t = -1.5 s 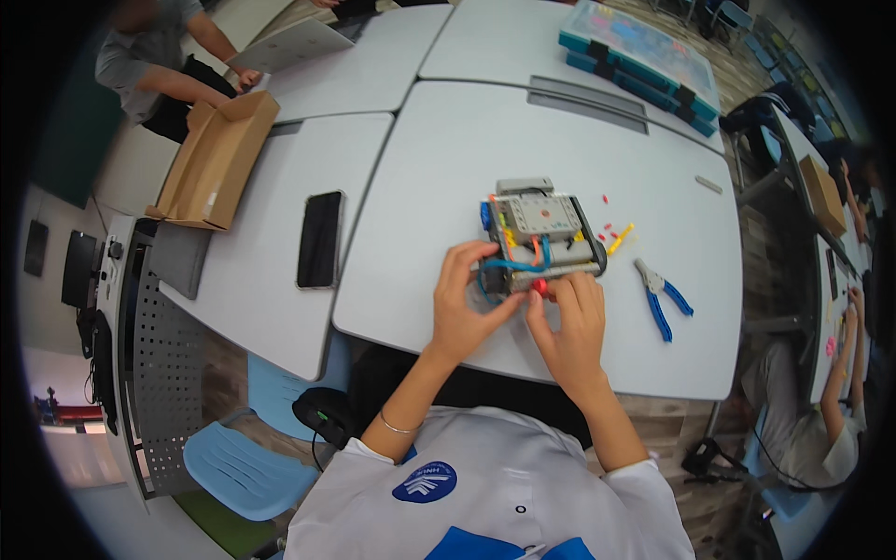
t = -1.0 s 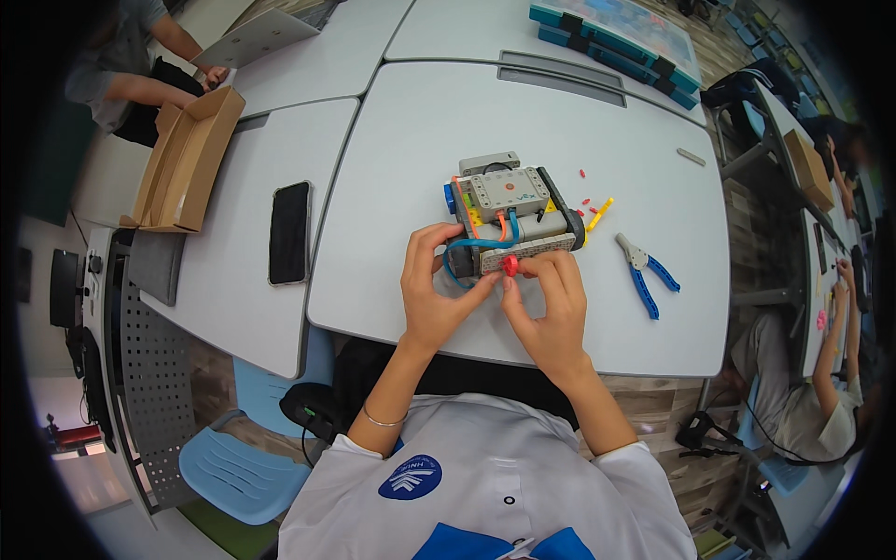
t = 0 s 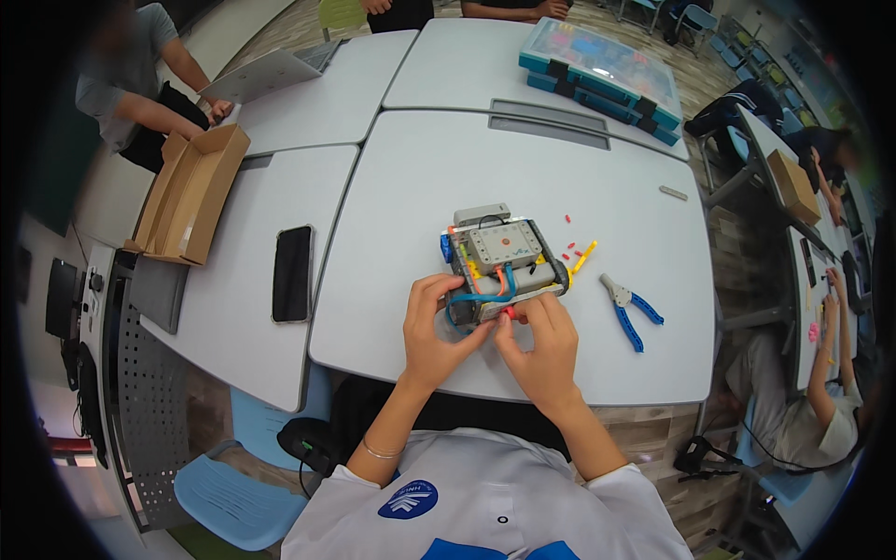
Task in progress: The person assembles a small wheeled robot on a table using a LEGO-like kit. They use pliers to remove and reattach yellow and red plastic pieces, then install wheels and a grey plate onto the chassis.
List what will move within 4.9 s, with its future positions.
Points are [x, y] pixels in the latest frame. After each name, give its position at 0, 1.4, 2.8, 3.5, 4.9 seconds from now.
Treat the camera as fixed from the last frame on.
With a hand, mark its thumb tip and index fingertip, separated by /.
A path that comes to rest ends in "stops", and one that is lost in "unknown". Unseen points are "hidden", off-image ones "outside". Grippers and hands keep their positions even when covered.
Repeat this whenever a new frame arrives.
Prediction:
grey robot chassis: [503, 266] [470, 250] [478, 259] [488, 229] [495, 248]
grey wheel with black tire: [561, 276] [525, 234] [534, 235] [545, 213] hidden
grey wheel with black tire: [459, 308] [443, 291] [453, 308] [451, 268] [452, 283]
red connector pin: [510, 312] [580, 277] [576, 272] hidden hidden
red connector pin: hidden [496, 289] [501, 296] [580, 270] hidden
grey sensor block with blue cable: hidden hidden [488, 323] [487, 284] [482, 311]
left hand: [484, 319]/[459, 279] [464, 300]/[441, 273] [443, 256]/[464, 257] [443, 211]/[473, 218] [458, 222]/[486, 235]
right hand: [503, 317]/[516, 317] [578, 284]/[588, 282] [502, 305]/[510, 301] [581, 275]/[588, 275] [532, 288]/[535, 255]

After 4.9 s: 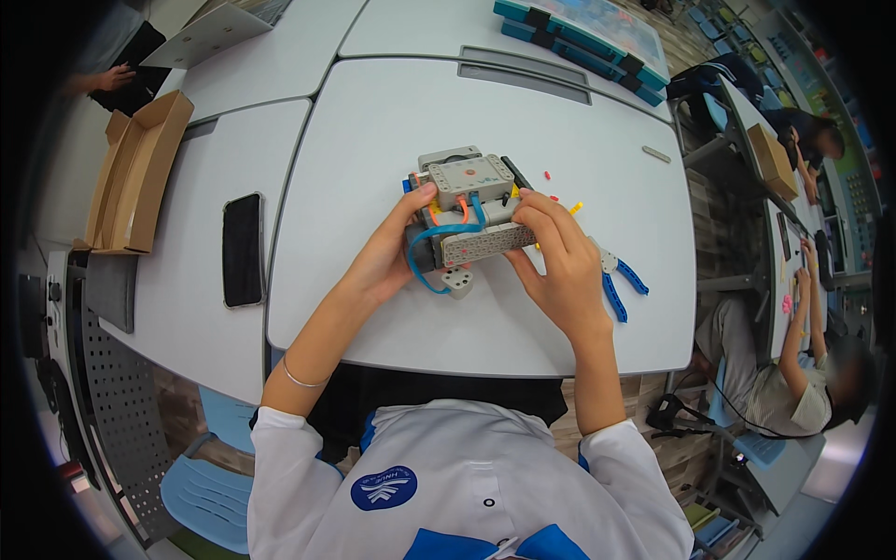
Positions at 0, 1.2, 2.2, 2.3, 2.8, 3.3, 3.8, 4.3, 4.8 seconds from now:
grey robot chassis: [469, 210] [472, 213] [482, 227] [481, 227] [479, 223] [487, 219] [482, 219] [469, 226] [457, 237]
grey wheel with black tire: hidden hidden [551, 247] [552, 248] [549, 249] [562, 237] [567, 244] [540, 277] [513, 300]
grey wheel with black tire: [420, 251] [422, 263] [413, 258] [412, 257] [414, 256] [428, 279] [416, 274] [390, 252] hidden
grey sensor block with blue cable: [456, 281] hidden [441, 292] [439, 290] [439, 290] [431, 294] [422, 298] [413, 302] [398, 311]
left hand: [428, 181]/[457, 194] [436, 196]/[461, 212] [428, 192]/[459, 215] [427, 189]/[461, 213] [430, 188]/[462, 213] [448, 241]/[452, 205] [429, 234]/[447, 214] [407, 189]/[436, 202] [387, 187]/[438, 194]
right hand: [511, 254]/[518, 219] [460, 274]/[481, 253] [501, 274]/[524, 221] [516, 274]/[533, 221] [530, 265]/[537, 234] [552, 273]/[558, 270] [563, 281]/[582, 228] [523, 311]/[539, 239] [495, 336]/[529, 255]

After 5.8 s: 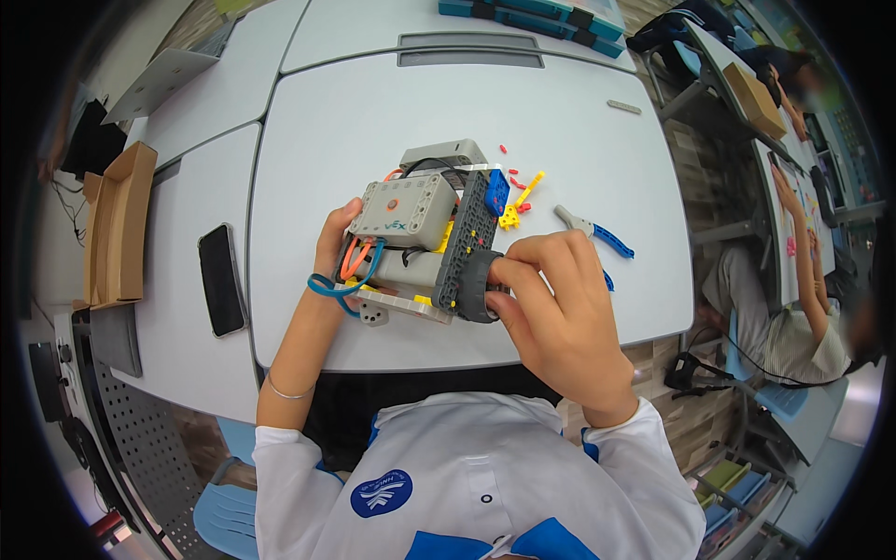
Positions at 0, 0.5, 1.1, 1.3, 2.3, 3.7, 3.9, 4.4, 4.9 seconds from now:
grey robot chassis: [417, 234] [419, 233] [432, 229] [430, 227] [433, 218] [504, 208] stops
grey wheel with black tire: [479, 286] [484, 286] [505, 274] [504, 267] [506, 256] [561, 246] stops
grey wheel with black tire: hidden hidden hidden [360, 268] [366, 265] [444, 231] [441, 235] stops
left hand: [347, 196]/[392, 194] [347, 197]/[389, 203] [369, 217]/[407, 215] [369, 209]/[407, 210] [379, 204]/[411, 209] [425, 242]/[429, 228] [423, 247]/[425, 235] [422, 240]/[427, 233] [419, 241]/[428, 233]
right hand: [492, 305]/[497, 277] [490, 306]/[500, 279] [509, 282]/[508, 280] [506, 275]/[507, 275] [524, 237]/[519, 231] [551, 200]/[525, 197] stops

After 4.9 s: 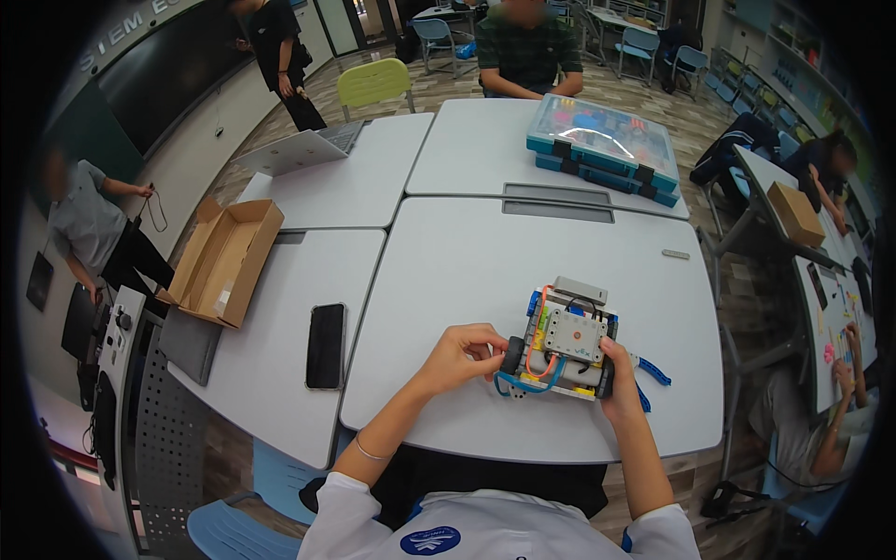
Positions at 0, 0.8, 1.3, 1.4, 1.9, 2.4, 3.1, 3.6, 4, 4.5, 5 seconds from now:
grey robot chassis: [567, 342] [572, 338] [579, 333] [580, 333] [600, 320] [635, 308] [561, 320] [533, 317] [532, 319] [531, 315] [536, 313]
grey wheel with black tire: [606, 378] [612, 374] [616, 370] [618, 370] [635, 362] [659, 356] [601, 357] [558, 361] [549, 360] [544, 353] [555, 350]
grey wheel with black tire: [512, 356] [520, 352] [527, 343] [527, 343] [549, 324] [595, 286] [502, 329] hidden hidden hidden hidden
small black axle cap: hidden hidden hidden hidden [513, 322] [560, 324] hidden hidden hidden hidden hidden
grey sensor block with blue cable: hidden [526, 386] [532, 376] [534, 376] [552, 359] [590, 324] [508, 369] [494, 370] stops
left hand: [501, 358]/[508, 353] [509, 355]/[512, 352] [520, 347]/[519, 345] [520, 346]/[520, 345] [515, 323]/[513, 330] [551, 330]/[564, 319] [534, 296]/[538, 303] [499, 282]/[522, 295] stops
right hand: [605, 339]/[585, 335] [612, 333]/[590, 330] [618, 328]/[597, 323] [619, 327]/[596, 322] [644, 318]/[619, 312] [682, 313]/[650, 300] [600, 310]/[581, 311] [568, 371]/[576, 351] [552, 366]/[562, 353] [554, 364]/[565, 349] [560, 361]/[568, 340]

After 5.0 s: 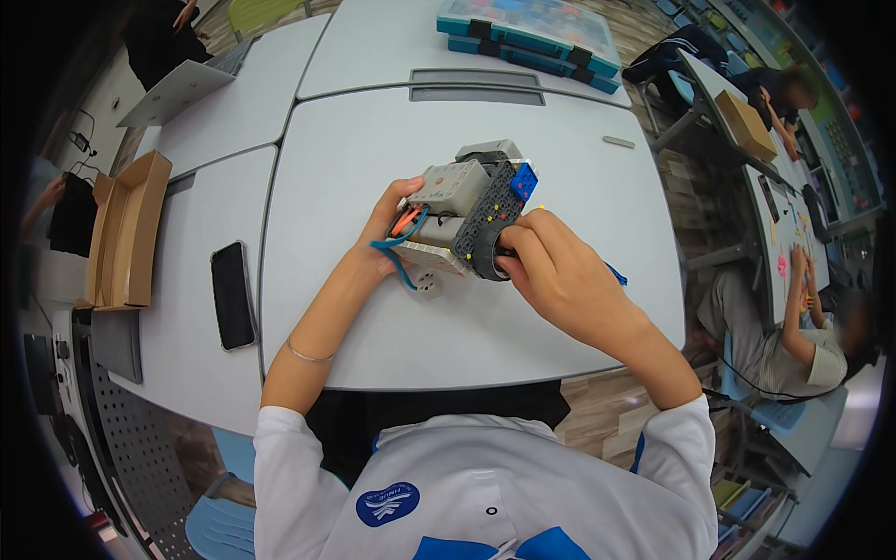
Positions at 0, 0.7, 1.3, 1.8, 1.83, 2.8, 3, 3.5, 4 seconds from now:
grey robot chassis: [462, 210] [473, 212] [476, 218] [483, 221] [484, 222] [431, 173] [437, 181] [457, 203] [466, 215]
grey wheel with black tire: [490, 252] [506, 257] [519, 267] [529, 268] [529, 268] [461, 202] [460, 225] [485, 254] [489, 274]
grey sensor block with blue cable: [426, 283] [434, 286] [433, 287] [440, 292] [440, 292] [418, 262] [415, 281] [425, 290] [424, 298]
left hand: [414, 176]/[451, 189] [426, 176]/[460, 179] [432, 179]/[461, 197] [439, 183]/[463, 201] [438, 183]/[463, 201] [377, 156]/[430, 163] [379, 158]/[431, 161] [400, 169]/[450, 173] [416, 179]/[460, 173]
right hand: [500, 267]/[507, 240] [518, 273]/[522, 249] [533, 280]/[533, 259] [552, 288]/[548, 272] [552, 289]/[548, 273] [524, 221]/[521, 214] [520, 222]/[516, 209] [465, 311]/[485, 215] [477, 309]/[492, 235]

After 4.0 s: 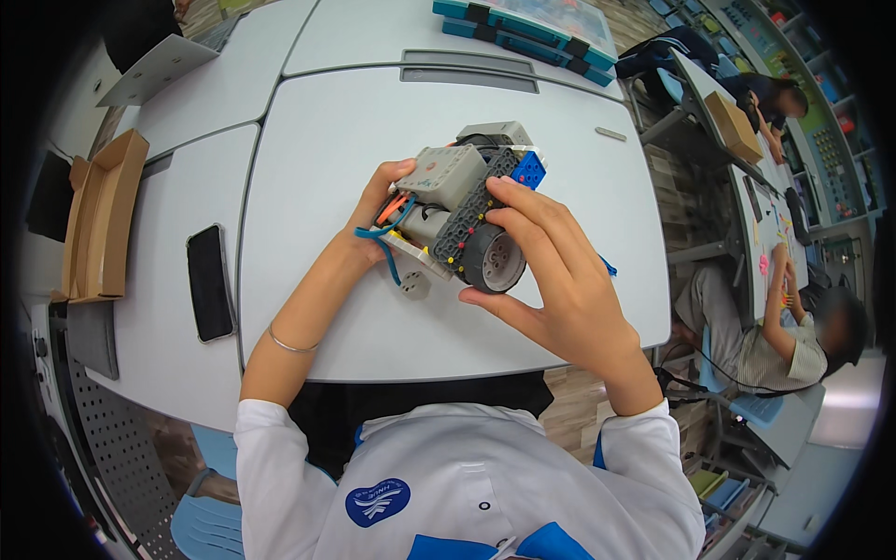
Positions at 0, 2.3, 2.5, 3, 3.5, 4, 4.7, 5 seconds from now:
grey robot chassis: [459, 199] [486, 188] [470, 169] [473, 182] [472, 184] [459, 167] [460, 154] [464, 153]
grey wheel with black tire: [494, 259] hidden hidden [535, 182] stops
grey wheel with black tire: hidden [496, 261] [499, 228] [513, 228] [508, 235] [650, 204] [555, 197] [562, 199]
grey sensor block with blue cable: [413, 284] hidden hidden hidden hidden hidden [473, 209] [460, 207]
left hand: [410, 158]/[453, 156] [450, 181]/[476, 189] [430, 159]/[462, 172] [444, 171]/[471, 196] [444, 177]/[469, 199] [418, 146]/[449, 170] [372, 133]/[421, 136] [369, 134]/[421, 137]
right hand: [474, 296]/[496, 219] [558, 189]/[537, 176] [545, 226]/[589, 176] [508, 247]/[520, 190] [492, 261]/[520, 197] [597, 214]/[644, 172] [542, 211]/[563, 180] [549, 215]/[570, 184]

